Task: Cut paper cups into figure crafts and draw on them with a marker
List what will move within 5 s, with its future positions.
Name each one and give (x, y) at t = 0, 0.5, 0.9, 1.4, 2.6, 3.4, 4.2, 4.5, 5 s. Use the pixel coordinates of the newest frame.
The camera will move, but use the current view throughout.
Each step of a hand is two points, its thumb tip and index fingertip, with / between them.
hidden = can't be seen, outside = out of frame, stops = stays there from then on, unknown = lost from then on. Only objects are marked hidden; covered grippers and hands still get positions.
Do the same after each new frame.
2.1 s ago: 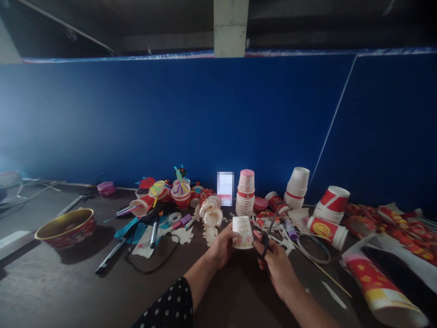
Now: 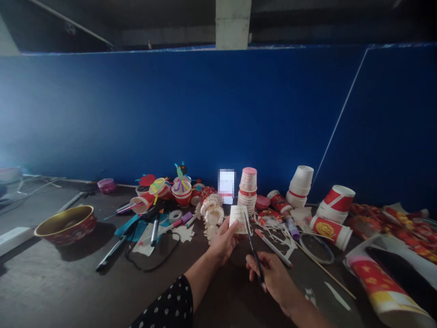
small white paper cup with red print: (239, 220) (238, 216) (234, 213) (234, 213) (247, 219) stops
black-handled scissors: (253, 249) (249, 257) (248, 260) (249, 262) (253, 255) stops
left hand: (239, 220)/(241, 214) (235, 221)/(238, 213) (231, 219)/(232, 210) (230, 220)/(233, 209) (245, 227)/(247, 213) stops
right hand: (246, 256)/(248, 271) (243, 266)/(249, 283) (240, 271)/(248, 288) (239, 270)/(249, 287) (245, 261)/(256, 280) (245, 260)/(255, 277) (247, 258)/(258, 278) (247, 258)/(259, 276) (246, 260)/(256, 279)

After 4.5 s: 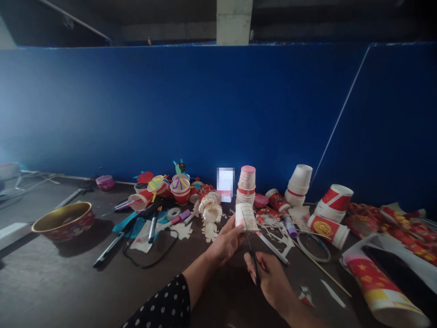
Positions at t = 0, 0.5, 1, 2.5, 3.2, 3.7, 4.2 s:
small white paper cup with red print: (246, 217) (246, 217) (250, 219) (249, 220) (238, 217) (230, 213) (226, 212)
left hand: (244, 225)/(246, 210) (244, 225)/(246, 209) (247, 229)/(250, 212) (248, 229)/(249, 211) (237, 219)/(237, 209) (223, 214)/(230, 205) (223, 210)/(224, 203)
right hand: (244, 256)/(255, 274) (243, 257)/(253, 276) (244, 255)/(254, 275) (245, 255)/(255, 272) (240, 263)/(252, 280) stops

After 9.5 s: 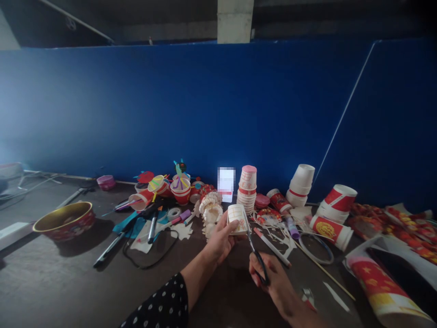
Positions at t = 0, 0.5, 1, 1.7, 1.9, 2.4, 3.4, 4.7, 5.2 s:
left hand: (238, 220)/(238, 208) (238, 221)/(239, 209) (239, 220)/(238, 207) (237, 219)/(231, 202) (237, 220)/(232, 203) (242, 223)/(235, 205) (244, 225)/(237, 206) stops

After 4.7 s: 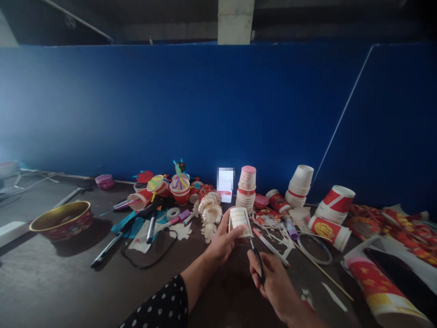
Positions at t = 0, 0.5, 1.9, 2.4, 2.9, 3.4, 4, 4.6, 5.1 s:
small white paper cup with red print: (240, 222) (241, 222) (234, 216) (235, 215) (235, 216) (235, 215) (229, 213) (233, 216) (233, 217)
black-handled scissors: (254, 249) (259, 248) (253, 248) (256, 242) (258, 241) (266, 243) (262, 238) (259, 241) (258, 244)
left hand: (242, 225)/(236, 207) (236, 218)/(236, 208) (223, 210)/(225, 209) (226, 213)/(225, 208) (235, 217)/(228, 210) (235, 217)/(228, 207) (230, 211)/(222, 209) (234, 216)/(228, 208) (233, 215)/(227, 210)
right hand: (248, 249)/(253, 273) (257, 247)/(256, 266) (249, 258)/(260, 270) (252, 252)/(260, 265) (255, 249)/(262, 260) (261, 249)/(271, 261) (263, 246)/(271, 256) (257, 249)/(262, 259) (254, 252)/(263, 267)

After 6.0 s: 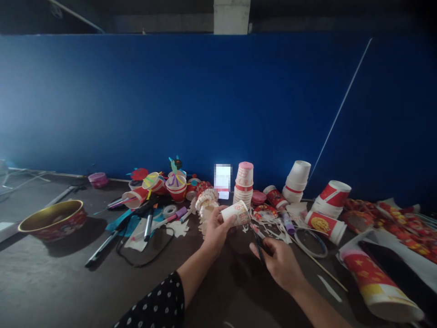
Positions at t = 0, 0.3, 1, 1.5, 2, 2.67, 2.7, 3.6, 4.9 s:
left hand: (235, 214)/(228, 209) (237, 216)/(229, 209) (240, 221)/(232, 208) (237, 221)/(230, 205) (241, 223)/(233, 208) (242, 225)/(234, 209) (242, 225)/(234, 209) (238, 224)/(232, 205) (230, 209)/(226, 204)
right hand: (253, 245)/(263, 259) (258, 244)/(264, 248) (258, 242)/(267, 251) (258, 241)/(264, 250) (259, 243)/(267, 249) (260, 243)/(267, 248) (260, 243)/(267, 248) (258, 243)/(264, 248) (256, 245)/(264, 254)

